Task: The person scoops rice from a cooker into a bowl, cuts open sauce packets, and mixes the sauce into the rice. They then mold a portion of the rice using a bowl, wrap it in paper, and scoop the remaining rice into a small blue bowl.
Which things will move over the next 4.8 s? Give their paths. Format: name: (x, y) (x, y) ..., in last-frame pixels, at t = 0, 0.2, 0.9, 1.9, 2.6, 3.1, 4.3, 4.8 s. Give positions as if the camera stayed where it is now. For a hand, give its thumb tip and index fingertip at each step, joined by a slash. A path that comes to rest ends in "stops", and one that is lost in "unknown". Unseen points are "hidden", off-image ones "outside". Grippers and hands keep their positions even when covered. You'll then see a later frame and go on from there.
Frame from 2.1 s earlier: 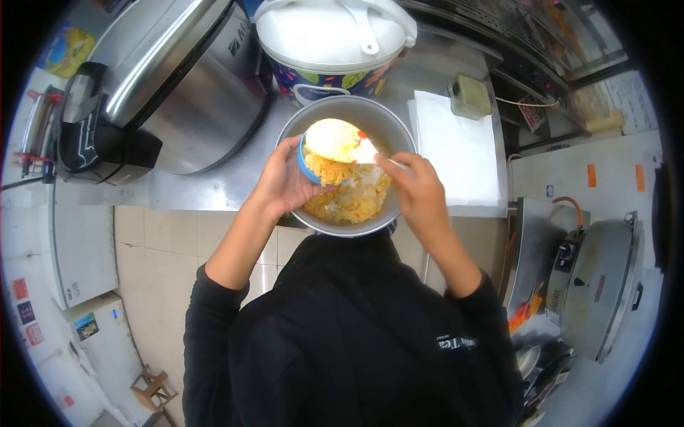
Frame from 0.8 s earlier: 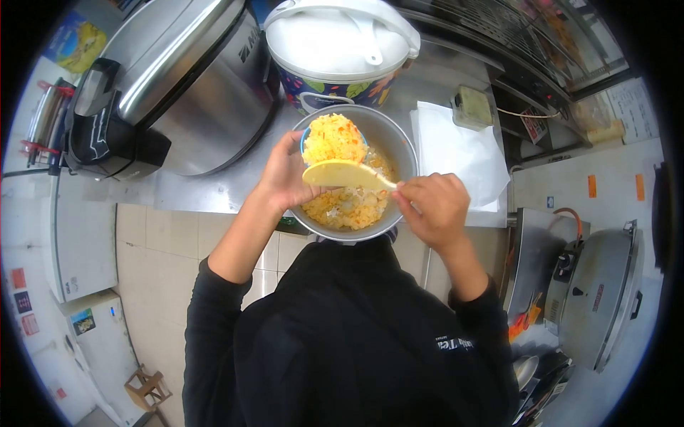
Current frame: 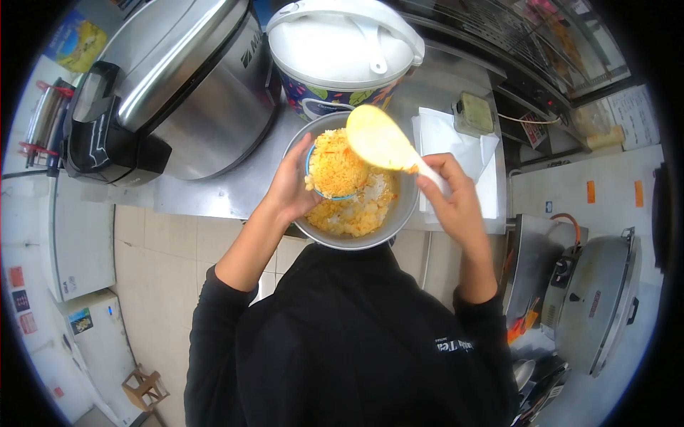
small blue bowl: (335, 168) (339, 170) (341, 171) (336, 163) (332, 166) (329, 165) (321, 160) (324, 163)
white rice paddle stained yellow: (395, 151) (404, 132) (372, 157) (363, 164) (357, 162) (365, 153) (363, 168) (345, 174)
molded portion of orange rice: (338, 164) (343, 166) (341, 170) (336, 164) (332, 165) (331, 163) (321, 159) (325, 161)
left hand: (309, 136)/(338, 139) (320, 138)/(348, 141) (317, 145)/(345, 144) (308, 143)/(334, 134) (307, 149)/(334, 135) (301, 149)/(326, 133) (299, 141)/(325, 128) (298, 147)/(322, 133)
right hand: (420, 177)/(419, 166) (441, 165)/(436, 146) (411, 202)/(395, 171) (395, 205)/(381, 175) (387, 205)/(375, 175) (391, 203)/(382, 174) (385, 190)/(384, 181) (369, 199)/(373, 184)

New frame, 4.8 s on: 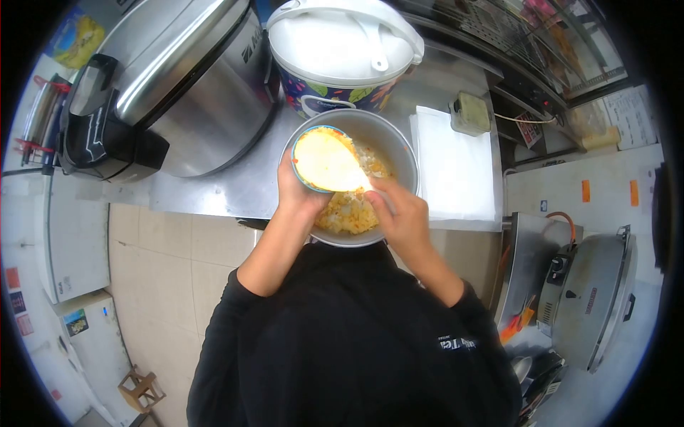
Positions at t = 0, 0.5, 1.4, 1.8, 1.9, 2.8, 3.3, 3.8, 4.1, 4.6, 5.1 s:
small blue bowl: (324, 160) (369, 165) (465, 167) (493, 138) (481, 98) (440, 77) stops
molded portion of orange rice: (324, 158) (378, 163) (469, 160) (487, 160) stops
left hand: (298, 144)/(322, 129) (343, 144)/(374, 133) (457, 223)/(460, 210) (449, 218)/(450, 212) (448, 217)/(448, 211) (457, 204)/(459, 197) (445, 188)/(442, 185) (441, 200)/(446, 192) (443, 197)/(446, 193) (428, 205)/(434, 198) (438, 164)/(436, 168)
right hand: (370, 195)/(374, 181) (417, 137)/(386, 132) (459, 183)/(465, 159) (491, 152)/(500, 125) (480, 113)/(491, 86) (489, 210)/(486, 205) (497, 195)/(496, 190) (494, 200)/(491, 194) (495, 203)/(492, 197) (497, 205)/(494, 200) (503, 172)/(497, 174)

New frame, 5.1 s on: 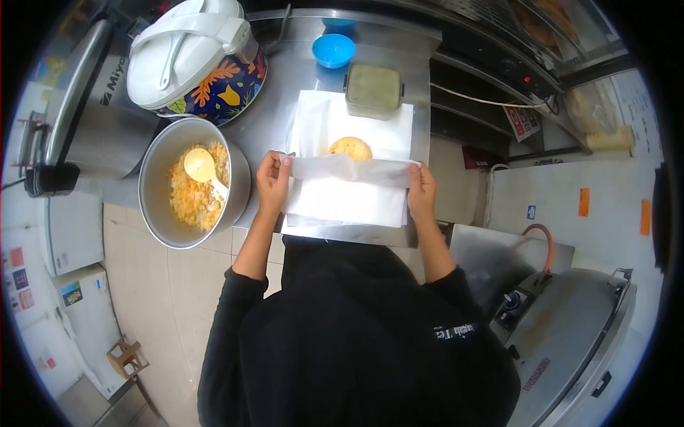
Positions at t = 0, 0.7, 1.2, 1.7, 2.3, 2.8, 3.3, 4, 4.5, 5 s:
greenish square lidded container: (374, 91) (374, 91) (374, 91) (373, 90) (373, 68) stops
left hand: (291, 161)/(291, 166) (286, 181)/(288, 176) (288, 160)/(286, 167) (358, 195)/(356, 164) unknown
right hand: (409, 167)/(403, 171) (396, 193)/(393, 189) (400, 155)/(398, 163) (377, 121)/(383, 108) (383, 130)/(384, 109) (348, 119)/(348, 101) (367, 118)/(365, 101) (349, 125)/(348, 110) (353, 150)/(341, 114) (355, 150)/(342, 121)

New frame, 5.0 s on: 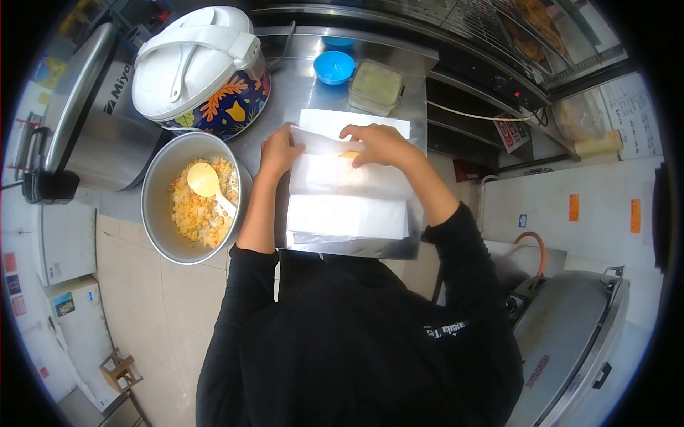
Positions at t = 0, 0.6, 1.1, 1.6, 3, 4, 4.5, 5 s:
white wrapping paper sheet: (348, 164) (347, 170) (350, 178) (344, 180) (343, 182) (362, 182) (366, 184) (362, 196)
left hand: (297, 142)/(292, 131) (360, 200)/(358, 171) (314, 187)/(308, 171) (331, 197)/(333, 177) (330, 200)/(325, 174) (368, 204)/(372, 197) (368, 193)/(368, 189) (367, 202)/(364, 181)
right hand: (358, 167)/(346, 140) (365, 163)/(357, 155) (360, 197)/(354, 172) (364, 195)/(353, 178) (353, 201)/(335, 172) (387, 202)/(386, 199) (380, 196)/(383, 189) (374, 204)/(375, 197)

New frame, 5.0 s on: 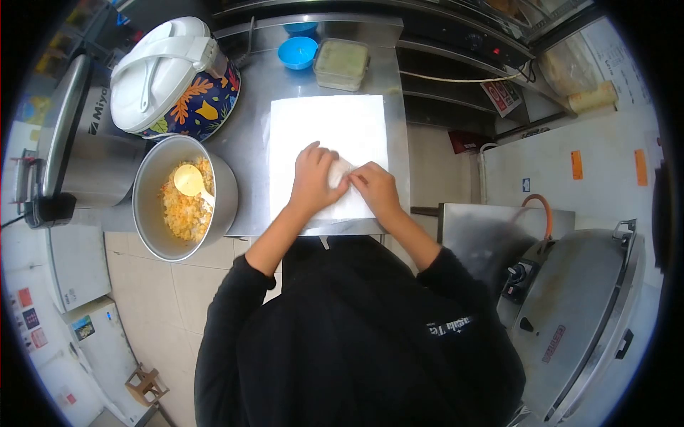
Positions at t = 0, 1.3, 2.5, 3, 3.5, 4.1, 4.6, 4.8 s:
small blue bowl: (298, 52) (298, 52) (298, 52) (298, 52) (292, 54) (131, 259) (145, 255) (144, 255)
white rice paddle stained yellow: (197, 188) (197, 188) (197, 188) (197, 188) (197, 188) (197, 188) (176, 180) (169, 168)
white wrapping paper sheet: (339, 172) (302, 171) hidden hidden hidden hidden hidden hidden
greenish square lidded container: (342, 64) (342, 64) (342, 64) (337, 65) (322, 86) stops
left hand: (344, 177)/(337, 156) (262, 170)/(277, 161) (295, 195)/(284, 170) (295, 194)/(284, 169) (286, 199)/(273, 173) (111, 281)/(127, 252) (116, 269)/(141, 244) (113, 266)/(140, 242)
right hand: (354, 179)/(353, 171) (296, 174)/(302, 153) (106, 12)/outside (344, 86)/(331, 35) (299, 61)/(298, 52) (167, 211)/(171, 199) (188, 184)/(192, 177) (174, 161)/(173, 156)

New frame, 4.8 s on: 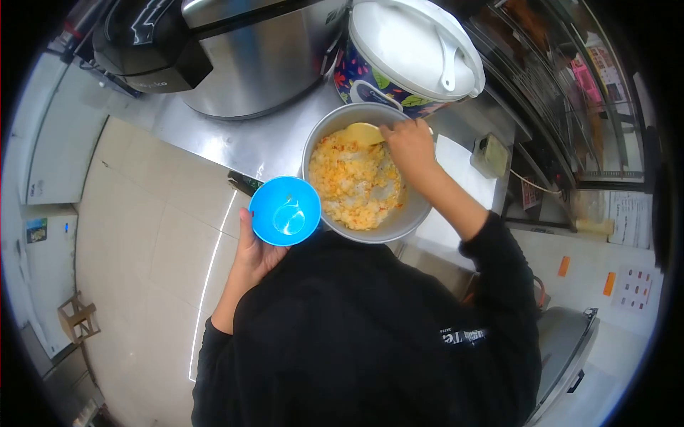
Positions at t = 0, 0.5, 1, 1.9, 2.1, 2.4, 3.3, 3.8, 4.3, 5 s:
small blue bowl: (285, 211) (281, 201) (343, 172) (300, 155) (295, 154) (292, 154) (326, 160) (362, 154) (345, 140) (309, 154)
white rice paddle stained yellow: (373, 136) (369, 200) (413, 155) (394, 144) (391, 142) (401, 190) (419, 168) (420, 154) (421, 139) (373, 180)
left hand: (232, 207)/(282, 192) (232, 196)/(274, 181) (318, 139)/(343, 137) (267, 131)/(301, 130) (260, 134)/(297, 130) (259, 134)/(298, 130) (295, 132)/(330, 134) (346, 132)/(367, 132) (325, 113)/(351, 116) (272, 129)/(311, 124)
right hand: (395, 138)/(389, 131) (386, 208)/(371, 194) (445, 164)/(432, 149) (376, 164)/(376, 166) (407, 157)/(401, 153) (414, 187)/(415, 191) (449, 177)/(434, 164) (408, 190)/(409, 166) (440, 178)/(436, 156) (399, 176)/(398, 174)

